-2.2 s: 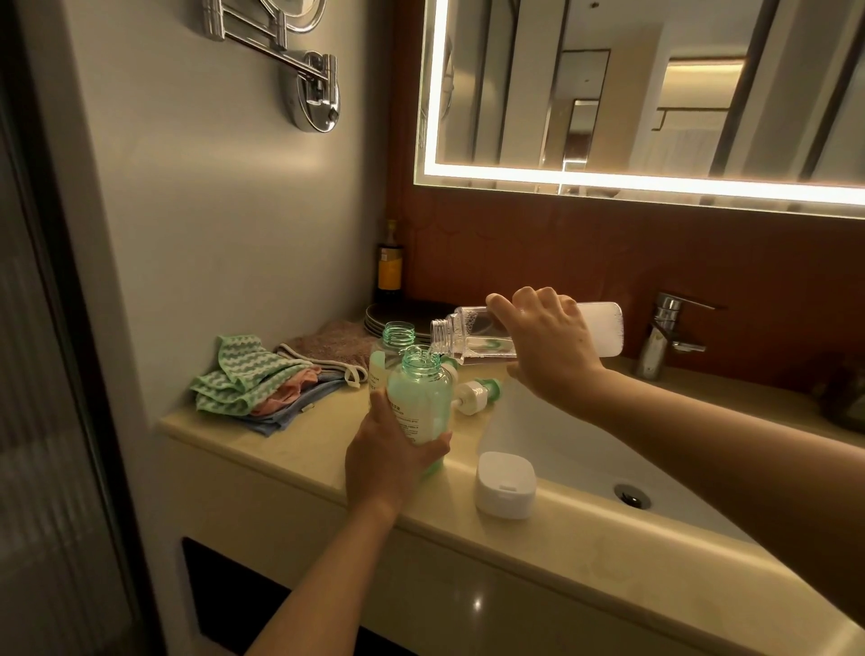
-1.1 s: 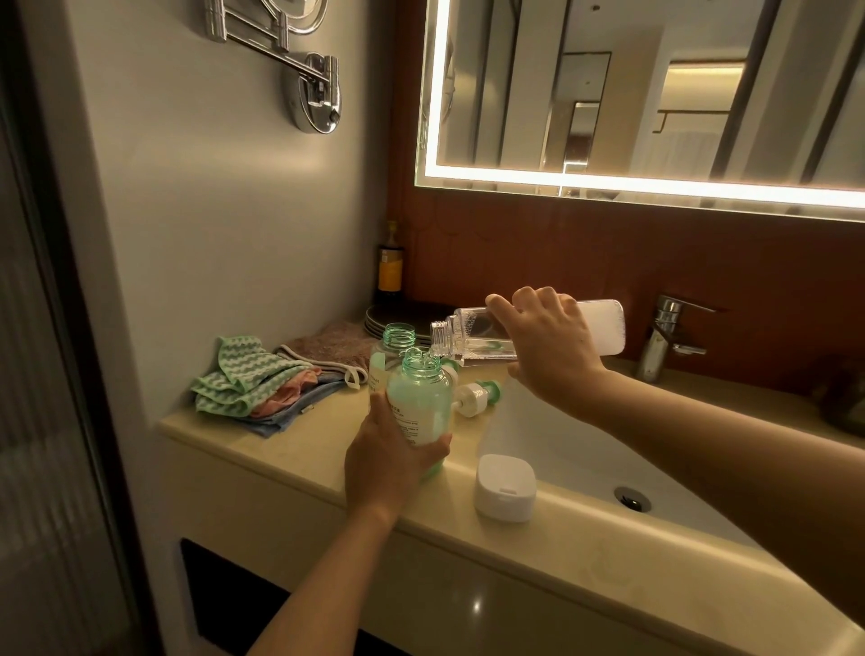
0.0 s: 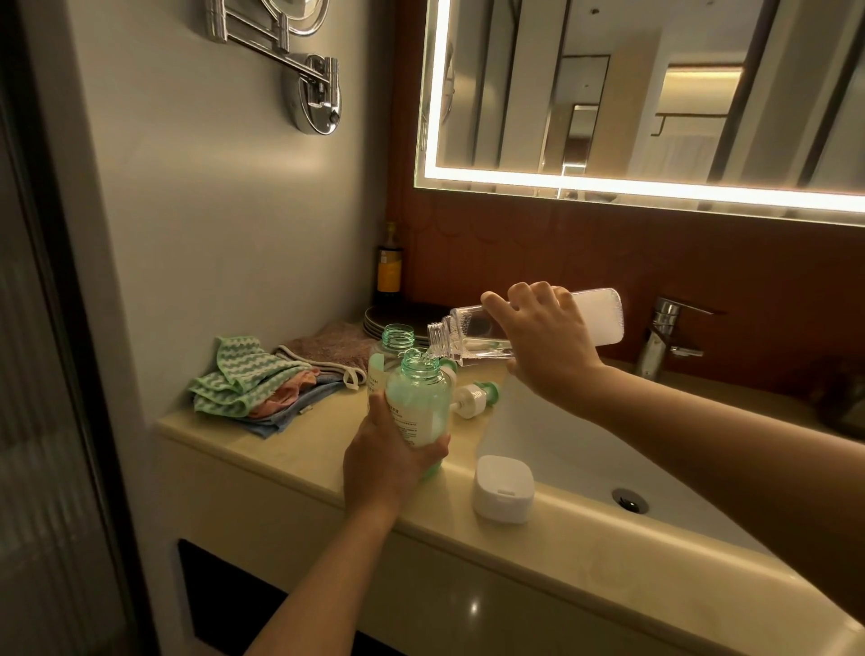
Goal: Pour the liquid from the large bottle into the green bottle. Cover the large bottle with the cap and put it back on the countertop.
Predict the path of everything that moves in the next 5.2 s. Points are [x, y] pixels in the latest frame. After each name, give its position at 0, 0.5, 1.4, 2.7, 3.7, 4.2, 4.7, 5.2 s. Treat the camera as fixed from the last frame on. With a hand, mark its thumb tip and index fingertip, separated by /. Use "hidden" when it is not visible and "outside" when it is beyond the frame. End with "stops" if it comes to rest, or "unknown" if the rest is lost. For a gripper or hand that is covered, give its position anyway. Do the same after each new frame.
large clear bottle: [526, 326] [526, 324] [520, 303] [591, 432] [612, 445] [612, 445] [615, 445] [619, 448]
white bottle cap: [503, 488] [503, 488] [503, 488] [503, 488] [496, 489] [525, 449] [637, 331] [621, 344]
left hand: [450, 433]/[386, 393] [452, 433]/[387, 393] [450, 432]/[386, 392] [453, 429]/[387, 387] [436, 472]/[427, 459] [448, 443]/[455, 438] [663, 428]/[569, 359] [665, 435]/[587, 377]
right hand: [505, 342]/[484, 290] [504, 340]/[483, 289] [499, 330]/[470, 278] [558, 418]/[591, 382] [483, 496]/[483, 427] [494, 475]/[531, 418] [614, 339]/[625, 304] [601, 351]/[608, 316]

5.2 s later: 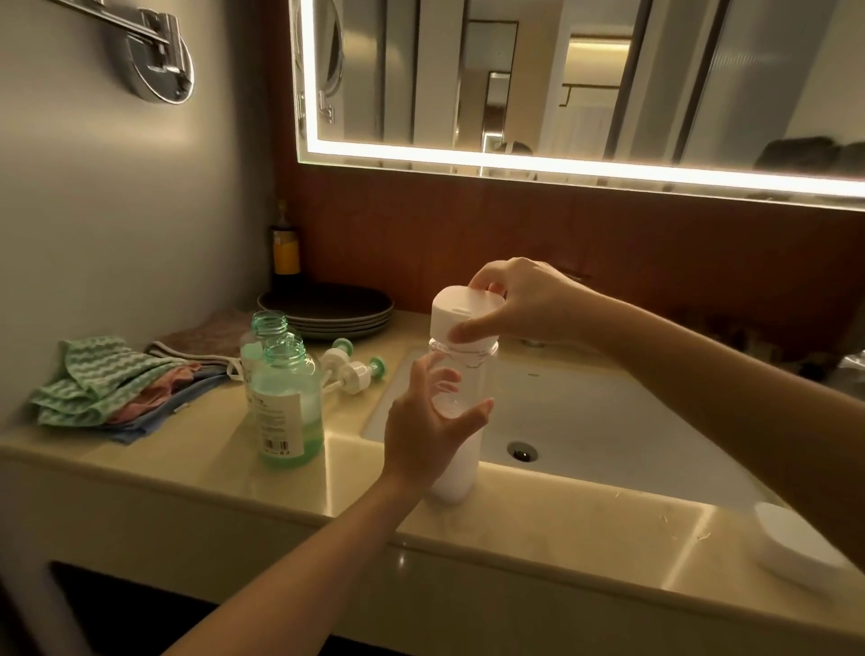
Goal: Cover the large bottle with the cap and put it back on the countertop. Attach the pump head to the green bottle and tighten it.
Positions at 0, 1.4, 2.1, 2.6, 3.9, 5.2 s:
large clear bottle: [458, 413] [457, 411] [459, 412] [458, 413] [250, 428] [207, 367]
white bottle cap: [465, 317] [464, 321] [465, 323] [463, 325] [238, 328] [193, 286]
green and white pump head: [355, 376] [355, 376] [355, 376] [355, 376] [355, 376] [358, 357]
left hand: [498, 397]/[444, 349] [495, 396]/[441, 348] [496, 396]/[444, 351] [496, 396]/[442, 351] [286, 416]/[239, 373] [318, 395]/[263, 348]
right hand: [442, 325]/[458, 290] [444, 333]/[427, 289] [431, 316]/[459, 275] [445, 340]/[429, 289] [377, 348]/[399, 384] [356, 345]/[360, 349]

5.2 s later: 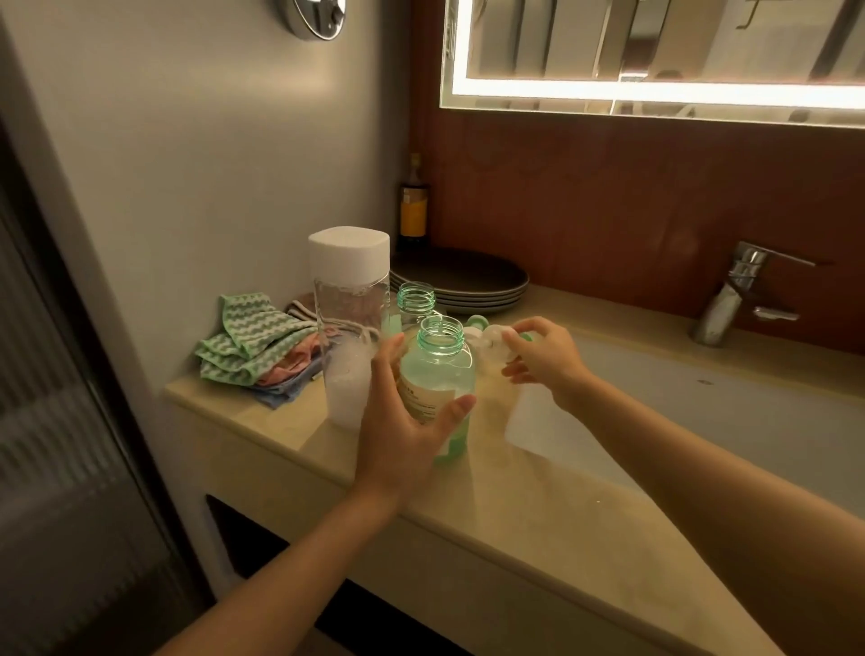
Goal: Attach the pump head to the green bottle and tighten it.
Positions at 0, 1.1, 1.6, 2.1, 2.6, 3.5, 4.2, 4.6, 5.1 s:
green bottle: [437, 391] [457, 402] [480, 406] stops
green and white pump head: [500, 342] [584, 243] [617, 212] [577, 178] [482, 313] [490, 330] stops
left hand: [481, 398]/[418, 331] [498, 411]/[436, 342] [520, 417]/[458, 342] stops
right hand: [502, 329]/[505, 333] [596, 250]/[606, 223] [624, 233]/[640, 192] [585, 212]/[599, 163] [501, 358]/[494, 301] [451, 347]/[496, 316] [471, 346]/[474, 316] [466, 347]/[470, 318] [481, 343]/[481, 315]

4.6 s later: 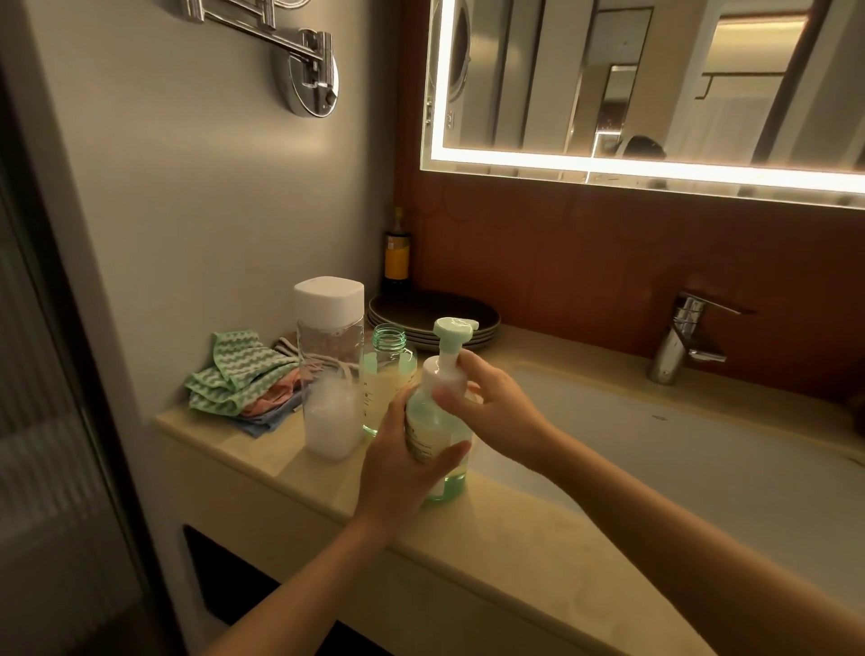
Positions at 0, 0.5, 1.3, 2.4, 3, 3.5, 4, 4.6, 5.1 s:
green bottle: [438, 438] [439, 438] [439, 437] [436, 437] [437, 437] [453, 426] [465, 377] stops
green bottle: [387, 379] [387, 379] [387, 379] [387, 379] [387, 379] [387, 379] [388, 384] [395, 393] [395, 410]
green and white pump head: [446, 368] [446, 369] [446, 369] [444, 367] [443, 370] [465, 360] [478, 323] stops
green and white pump head: [451, 367] [451, 367] [451, 367] [451, 367] [451, 367] [451, 367] [451, 367] [435, 369] [433, 296]
left hand: [470, 440]/[423, 379] [469, 440]/[422, 381] [471, 439]/[423, 381] [472, 445]/[422, 382] [470, 446]/[421, 380] [421, 407]/[397, 378] [412, 396]/[355, 357] [428, 389]/[371, 351] [429, 410]/[370, 363]
right hand: [426, 382]/[432, 356] [439, 379]/[441, 354] [425, 379]/[426, 351] [416, 377]/[426, 348] [421, 378]/[436, 349] [439, 372]/[462, 351] [455, 330]/[478, 319] [427, 390]/[421, 401] [432, 341]/[430, 359]

